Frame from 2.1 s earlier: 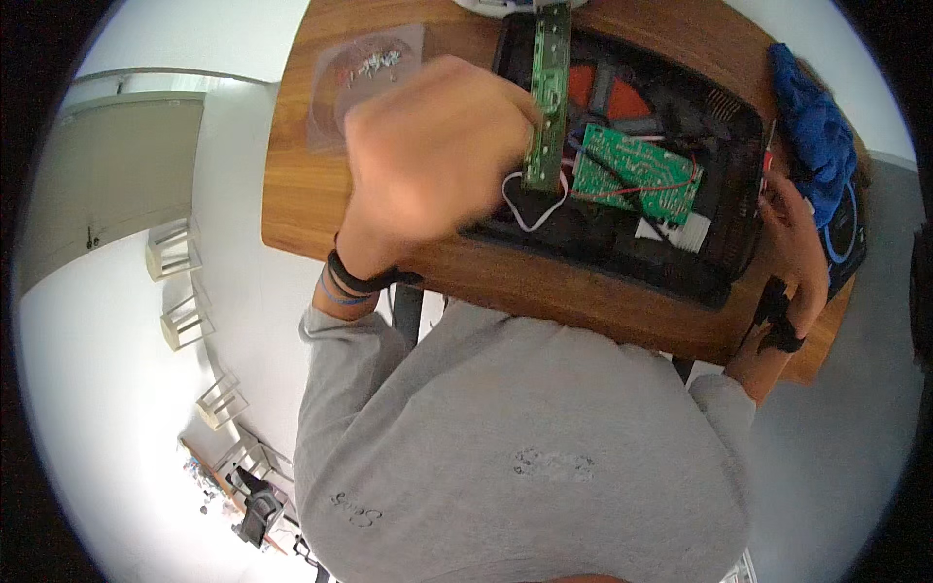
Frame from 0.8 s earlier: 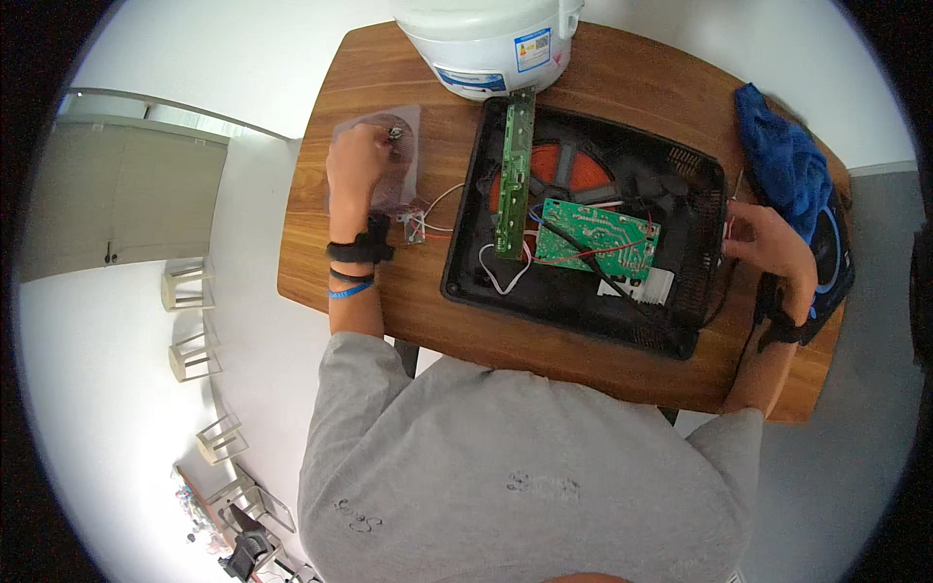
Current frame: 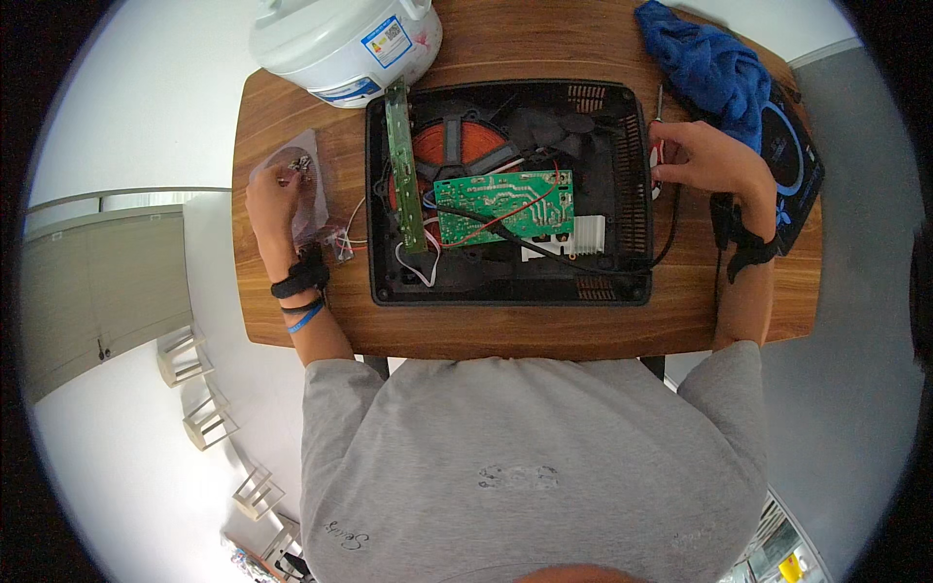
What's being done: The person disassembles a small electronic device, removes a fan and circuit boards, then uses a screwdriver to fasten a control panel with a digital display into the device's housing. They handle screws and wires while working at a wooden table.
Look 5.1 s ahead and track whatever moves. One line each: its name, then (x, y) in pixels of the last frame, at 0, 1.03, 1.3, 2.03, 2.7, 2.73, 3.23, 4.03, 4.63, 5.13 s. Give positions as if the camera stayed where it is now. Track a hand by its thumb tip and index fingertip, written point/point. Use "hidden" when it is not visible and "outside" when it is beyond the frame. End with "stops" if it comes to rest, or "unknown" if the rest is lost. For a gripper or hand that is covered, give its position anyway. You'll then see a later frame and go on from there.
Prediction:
long narrow control panel circuit board with digital display: (404, 169) (404, 169) (404, 169) (396, 175) (395, 188) (401, 188) (366, 202) (381, 201) stops
green and yellow main circuit board with heat sink: (504, 206) (504, 206) (504, 206) (504, 206) (504, 206) (504, 206) (504, 206) (507, 207) (520, 230) (520, 242)
round copper induction coil: (455, 154) (455, 154) (455, 154) (455, 154) (455, 154) (455, 154) (455, 154) (455, 154) (483, 165) (483, 171)
black cooling fan: (558, 136) (558, 136) (558, 136) (570, 137) (676, 157) (680, 157) (662, 145) (566, 143) stops
left hand: (296, 174)/(289, 175) (352, 207)/(349, 155) (370, 211)/(381, 140) (409, 257)/(412, 198) (407, 291)/(400, 229) (406, 296)/(403, 232) (391, 297)/(374, 236) (403, 248)/(401, 186) (446, 161)/(455, 103) (469, 154)/(474, 111)
right hand: (654, 175)/(649, 153) (636, 203)/(629, 78) (774, 209)/outside (615, 157)/(591, 127) (703, 132)/(705, 114) (706, 131)/(709, 113) (696, 114)/(694, 99) (571, 218)/(537, 154) (583, 242)/(569, 208) (587, 252)/(569, 224)

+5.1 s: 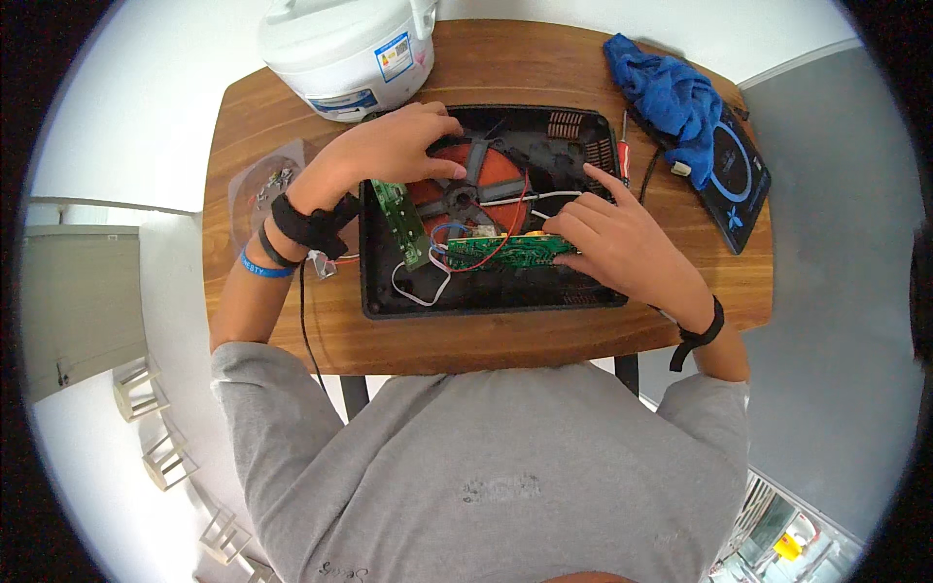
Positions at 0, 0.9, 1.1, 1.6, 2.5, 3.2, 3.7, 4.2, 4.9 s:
green and yellow main circuit board with heat sink: (510, 251) (510, 254) (509, 255) (509, 254) (512, 238) (532, 266) (515, 246) (502, 252) (500, 285)
round copper induction coil: (465, 189) (455, 197) (447, 205) (439, 197) (455, 189) (428, 215) (442, 185) (463, 172) (493, 184)
left hand: (454, 173)/(457, 134) (466, 198)/(471, 138) (460, 189)/(449, 140) (413, 199)/(408, 161) (438, 205)/(438, 171) (421, 280)/(438, 240) (408, 213)/(419, 181) (463, 203)/(506, 166) (455, 261)/(501, 225)
right hand: (566, 261)/(553, 235) (580, 265)/(579, 207) (573, 258)/(572, 206) (569, 247)/(575, 205) (562, 213)/(557, 172) (558, 220)/(535, 195) (541, 188)/(524, 168) (554, 220)/(554, 180) (595, 210)/(568, 166)

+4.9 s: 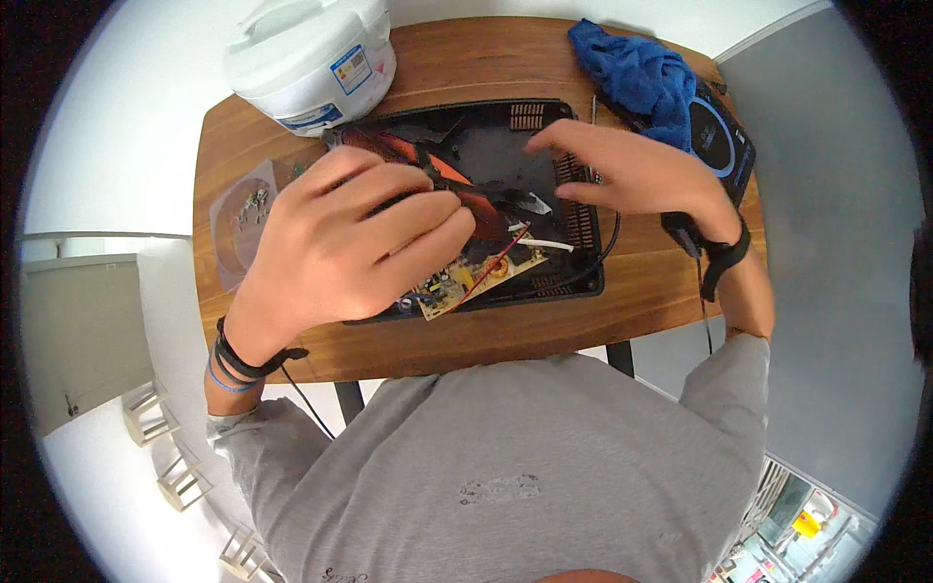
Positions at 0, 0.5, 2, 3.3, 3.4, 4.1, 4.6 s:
round copper induction coil: (426, 172) (409, 190) (423, 203) (370, 141) (375, 140) (472, 178) (423, 102)
black cooling fan: hidden (511, 201) (564, 199) stops
left hand: (412, 253)/(451, 213) (398, 273)/(428, 234) (386, 231)/(403, 197) (349, 146)/(338, 122) (349, 151)/(337, 129) (419, 168)/(455, 145) (426, 163)/(465, 127)
right hand: (565, 193)/(533, 151) (538, 220)/(478, 182) (583, 216)/(522, 139) (610, 172)/(609, 126) (615, 167)/(616, 122) (614, 169)/(618, 122) (551, 228)/(490, 118)

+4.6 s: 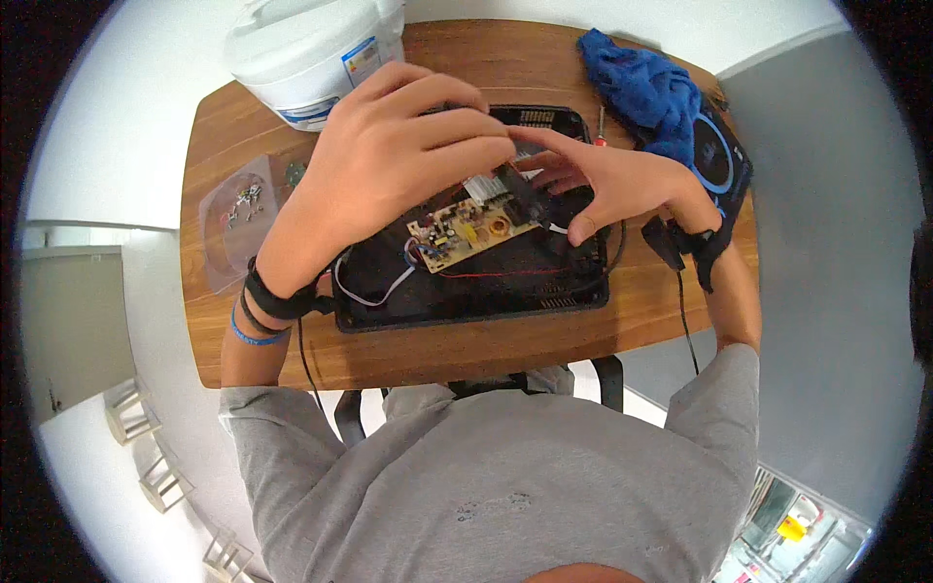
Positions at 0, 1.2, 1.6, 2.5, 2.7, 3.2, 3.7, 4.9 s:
green and yellow main circuit board with heat sink: (472, 229) (541, 217) (558, 235) (562, 243) (564, 244) (569, 237) (597, 198) (610, 205)
round copper induction coil: (452, 111) (419, 173) (445, 188) (453, 210) (458, 208) (463, 203) (506, 142) (513, 174)
left hand: (450, 174)/(494, 141) (397, 232)/(406, 209) (426, 247)/(438, 226) (374, 264)/(392, 227) (403, 281)/(427, 216) (429, 265)/(486, 211) (422, 184)/(470, 140) (470, 211)/(501, 179)
right hand: (562, 244)/(505, 129) (609, 217)/(594, 168) (613, 230)/(595, 189) (607, 227)/(595, 186) (609, 232)/(597, 185) (615, 249)/(603, 200) (658, 230)/(651, 194) (631, 245)/(630, 181)

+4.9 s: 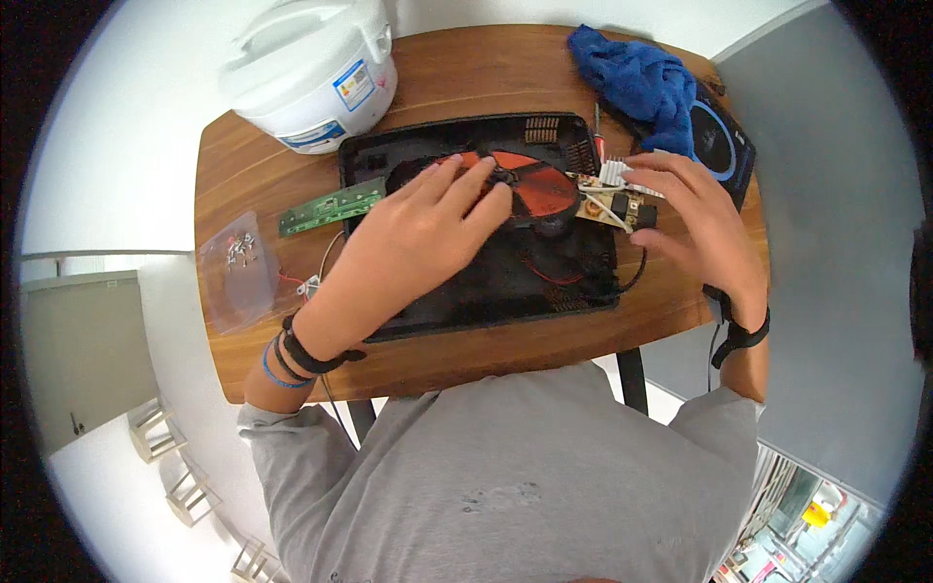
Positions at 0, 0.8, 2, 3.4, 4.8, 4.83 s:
long narrow control panel circuit board with digital display: (334, 207) (342, 204) (367, 233) (347, 273) (398, 221) (395, 211)
green and yellow main circuit board with heat sink: (608, 204) (618, 163) (565, 194) (562, 185) (571, 196) (571, 193)
round copper induction coil: (507, 181) (501, 170) (509, 130) (489, 114) (504, 116) (504, 116)
left hand: (468, 222)/(495, 188) (343, 228)/(338, 164) (356, 249)/(356, 226) (373, 289)/(414, 255) (384, 246)/(411, 203) (381, 239)/(405, 195)
right hand: (635, 242)/(627, 177) (605, 209)/(525, 147) (610, 160)/(545, 104) (584, 203)/(539, 133) (634, 193)/(599, 167) (634, 190)/(599, 164)

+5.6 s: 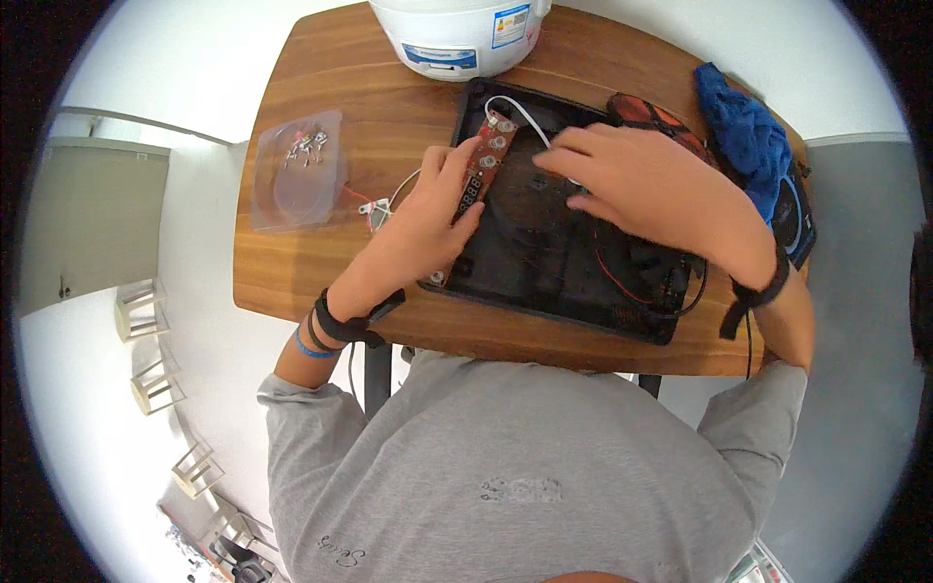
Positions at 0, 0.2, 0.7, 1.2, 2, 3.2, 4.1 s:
left hand: (475, 208)/(478, 136) (484, 221)/(483, 150) (455, 291)/(465, 221) (459, 280)/(468, 213) (447, 275)/(453, 206) (455, 278)/(461, 214) (453, 283)/(457, 221)
right hand: (575, 201)/(559, 166) (536, 167)/(506, 141) (527, 136)/(499, 123) (507, 120)/(499, 107) (490, 113)/(483, 100) (498, 119)/(501, 106) (512, 106)/(507, 92)

